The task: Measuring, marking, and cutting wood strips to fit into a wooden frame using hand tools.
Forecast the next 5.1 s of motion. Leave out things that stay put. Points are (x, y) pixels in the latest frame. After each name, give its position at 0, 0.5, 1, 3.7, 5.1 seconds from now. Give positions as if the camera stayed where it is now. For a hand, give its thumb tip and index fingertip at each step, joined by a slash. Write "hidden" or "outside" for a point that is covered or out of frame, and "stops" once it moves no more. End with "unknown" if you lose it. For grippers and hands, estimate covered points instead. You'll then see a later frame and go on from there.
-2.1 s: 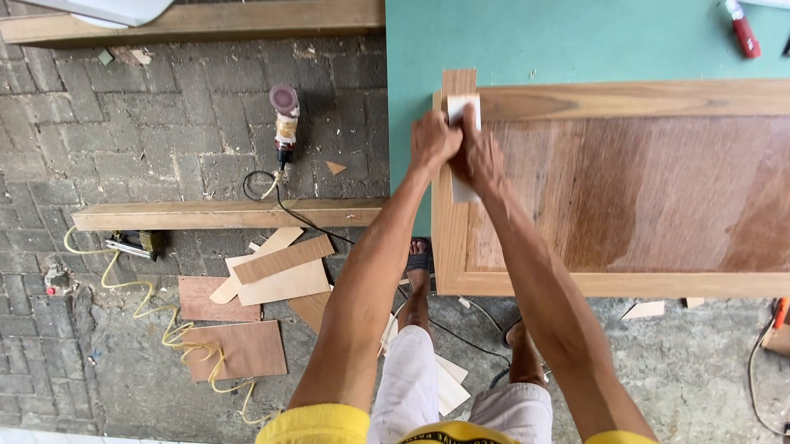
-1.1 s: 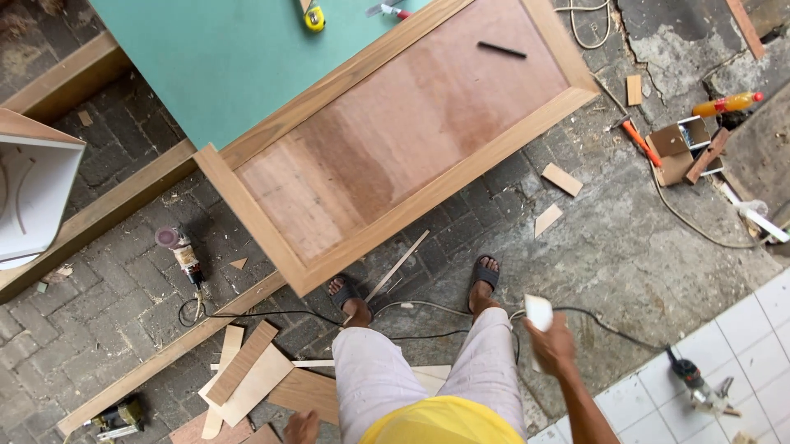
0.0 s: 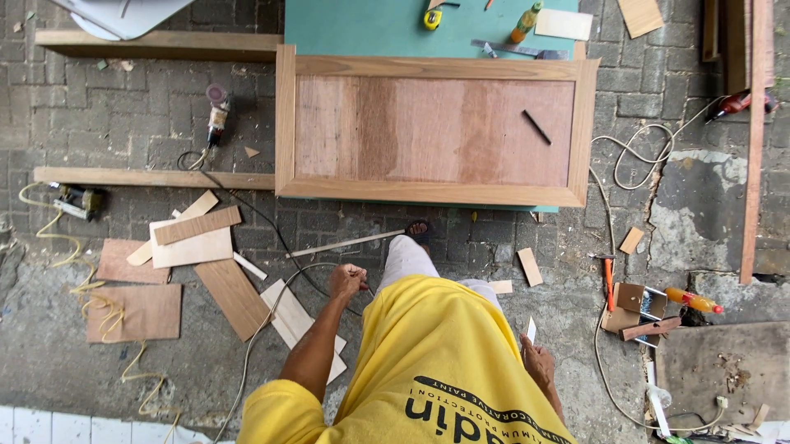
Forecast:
small white wooden block: (531, 333) (541, 286) (531, 193) (538, 164) (538, 164)
long plywood strip: hidden hidden hidden outside (481, 216)
left hand: (363, 268)/(364, 274) (352, 241)/(352, 254) (375, 263)/(372, 266) (556, 235)/(540, 241) (482, 222)/(465, 229)
right hand: (523, 330)/(528, 357) (532, 285)/(547, 295) (536, 206)/(548, 195) outside/(663, 8) (651, 116)/(598, 160)

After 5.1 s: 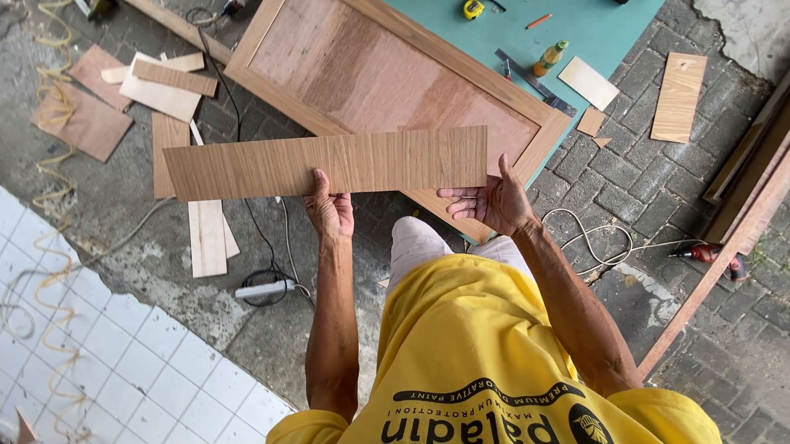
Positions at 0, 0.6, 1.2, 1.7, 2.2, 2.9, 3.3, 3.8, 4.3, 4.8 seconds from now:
long plywood strip: (326, 163) (381, 242) (415, 229) (337, 172) (321, 111) (338, 107) (337, 101) (339, 95) stops
black pen: (484, 141) (484, 141) (484, 141) (483, 147) (495, 159) (487, 143) (375, 87) (313, 93) stops
left hand: (317, 164)/(310, 168) (393, 254)/(389, 253) (396, 264)/(393, 250) (301, 190)/(298, 182) (298, 133)/(279, 105) (311, 129)/(294, 96) (310, 127)/(293, 94) (306, 125)/(295, 94) (310, 126)/(296, 94) (314, 127)/(297, 94)
right hand: (507, 156)/(451, 173) (509, 190)/(507, 194) (498, 146)/(500, 156) (478, 151)/(489, 154) (498, 147)/(503, 157) (485, 133)/(487, 138) (366, 91)/(373, 108) (311, 109)/(312, 109) stops

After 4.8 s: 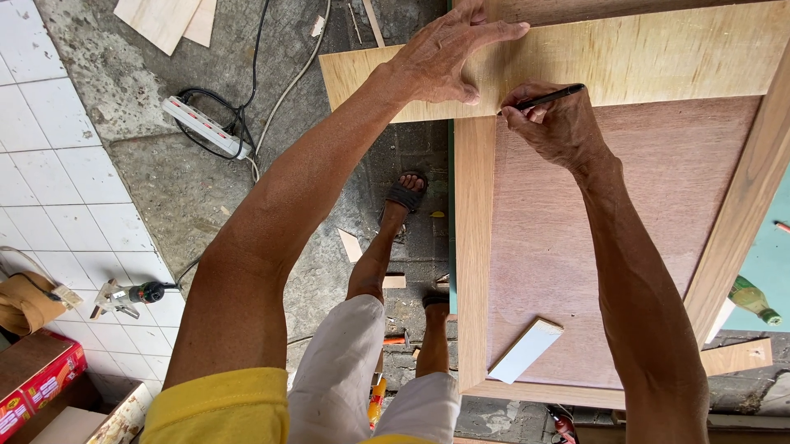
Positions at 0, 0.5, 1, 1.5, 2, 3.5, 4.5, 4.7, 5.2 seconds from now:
long plywood strip: (558, 64) (560, 63) (560, 59) (469, 65) (478, 246) (592, 201) (606, 231) (592, 219) (644, 273)
black pen: (543, 100) (543, 96) (562, 99) (523, 339) (595, 436) (679, 311) (766, 430) (771, 440) (682, 426)
metal try square: (690, 251) (690, 251) (690, 251) (690, 251) (690, 251) (682, 250) (756, 394) (768, 382) (679, 279)
left hand: (474, 98)/(522, 27) (470, 99)/(520, 27) (484, 107)/(525, 26) (495, 181)/(504, 101) (509, 341)/(503, 316) (509, 353)/(507, 365) (540, 267)/(541, 223) (526, 243)/(549, 202) (596, 367)/(630, 329)
right hand: (506, 107)/(505, 114) (505, 105)/(504, 112) (511, 108)/(509, 110) (495, 321)/(504, 303) (572, 425)/(591, 415) (667, 305)/(672, 311) (736, 409)/(752, 414) (727, 410)/(742, 416) (643, 379)/(689, 383)

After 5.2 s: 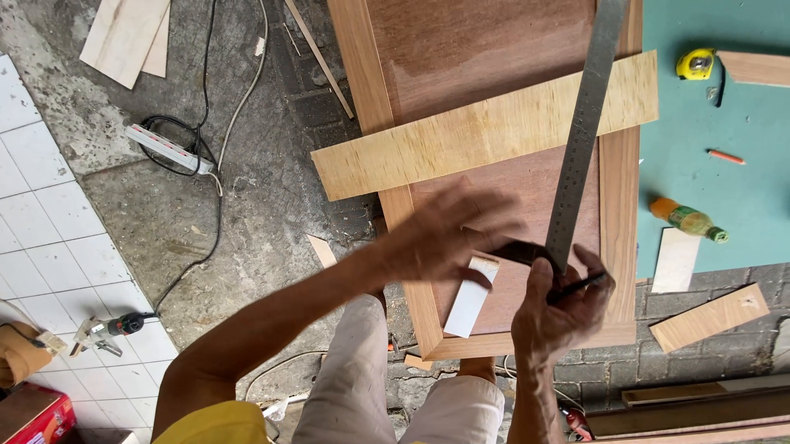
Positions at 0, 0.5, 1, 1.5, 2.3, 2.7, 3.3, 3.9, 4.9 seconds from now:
black pen: (576, 287) (604, 224) (505, 195) (503, 193) (496, 173) (498, 171) (500, 171) (501, 172) (582, 274)
metal try square: (574, 173) (533, 228) (491, 136) (489, 139) (484, 133) (486, 133) (486, 134) (487, 132) (484, 153)
left hand: (497, 255)/(510, 203) (475, 209)/(489, 211) (476, 146)/(457, 82) (476, 181)/(465, 101) (476, 174)/(474, 115) (475, 174)/(475, 113) (475, 174)/(477, 114) (476, 175)/(480, 118) (488, 173)/(484, 124)
right hand: (546, 261)/(584, 253) (549, 210)/(599, 180) (491, 197)/(507, 177) (490, 198)/(507, 176) (490, 180)/(501, 162) (490, 179)/(503, 162) (491, 179)/(502, 161) (491, 178)/(503, 162) (579, 285)/(590, 270)

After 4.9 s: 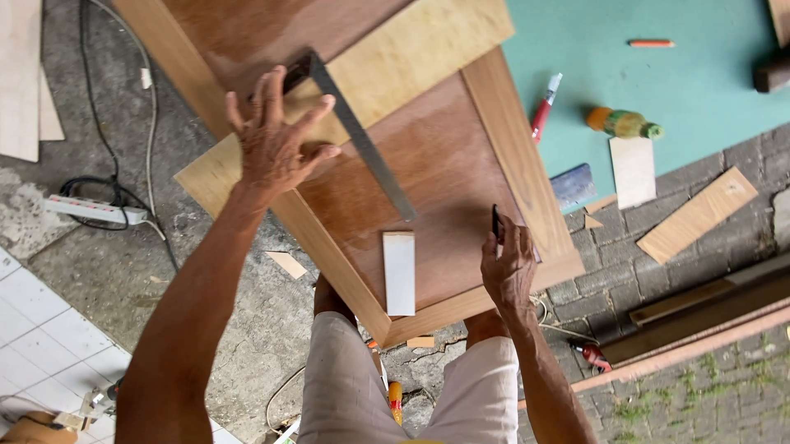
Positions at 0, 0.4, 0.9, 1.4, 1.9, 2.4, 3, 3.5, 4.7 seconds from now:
metal try square: (352, 127) (358, 128) (356, 138) (349, 134) (337, 115) (336, 108) (344, 121) (344, 125) (342, 112)
red utility knife: (544, 110) (544, 110) (544, 108) (634, 120) (348, 112) (353, 108) (373, 147) (383, 172) (342, 102)
right hand: (496, 235)/(501, 217) (517, 226)/(531, 212) (532, 125)/(556, 118) (615, 130)/(619, 128) (346, 138)/(364, 137) (345, 131)/(373, 117) (372, 167)/(392, 163) (384, 188)/(400, 188) (338, 123)/(363, 123)

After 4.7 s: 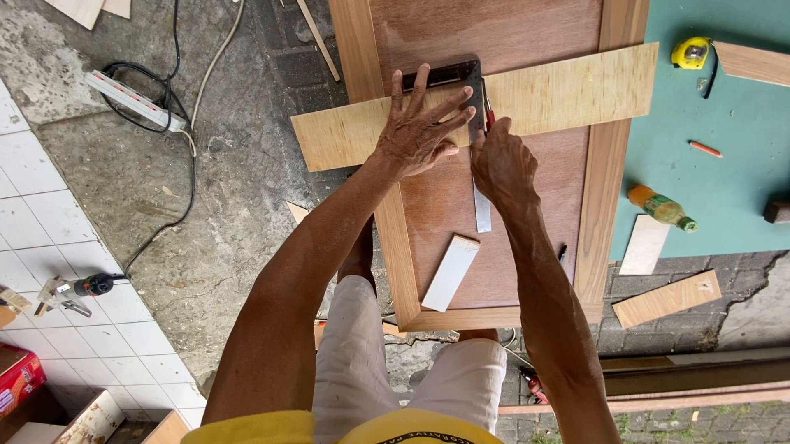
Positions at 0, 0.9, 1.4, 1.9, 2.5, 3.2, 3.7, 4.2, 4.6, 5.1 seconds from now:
long plywood strip: (481, 106) (481, 106) (481, 106) (481, 106) (481, 106) (496, 101) (575, 101) stops
short plywood piece: hidden hidden hidden hidden hidden hidden (422, 104) (399, 163) (357, 177) (217, 102)
metal try square: (478, 121) (478, 131) (477, 117) (475, 122) (480, 134) (493, 106) (527, 90) (522, 267) (507, 273) (495, 286)
red utility knife: (489, 115) (497, 183) (488, 121) (489, 135) (509, 197) (517, 176) (506, 201) (484, 317) (463, 311) (432, 298)
left hand: (456, 156)/(477, 113) (463, 158)/(477, 113) (456, 151)/(475, 113) (460, 156)/(476, 111) (464, 157)/(477, 105) (469, 138)/(442, 85) (451, 142)/(437, 97) (406, 92)/(436, 122) (361, 106)/(412, 145) (275, 28)/(288, 21)
right hand: (477, 131)/(494, 138) (486, 196)/(498, 200) (477, 138)/(499, 135) (479, 162)/(497, 157) (487, 208)/(502, 205) (492, 185)/(515, 187) (483, 202)/(492, 193) (475, 306)/(484, 313) (452, 304)/(467, 312) (421, 292)/(428, 300)

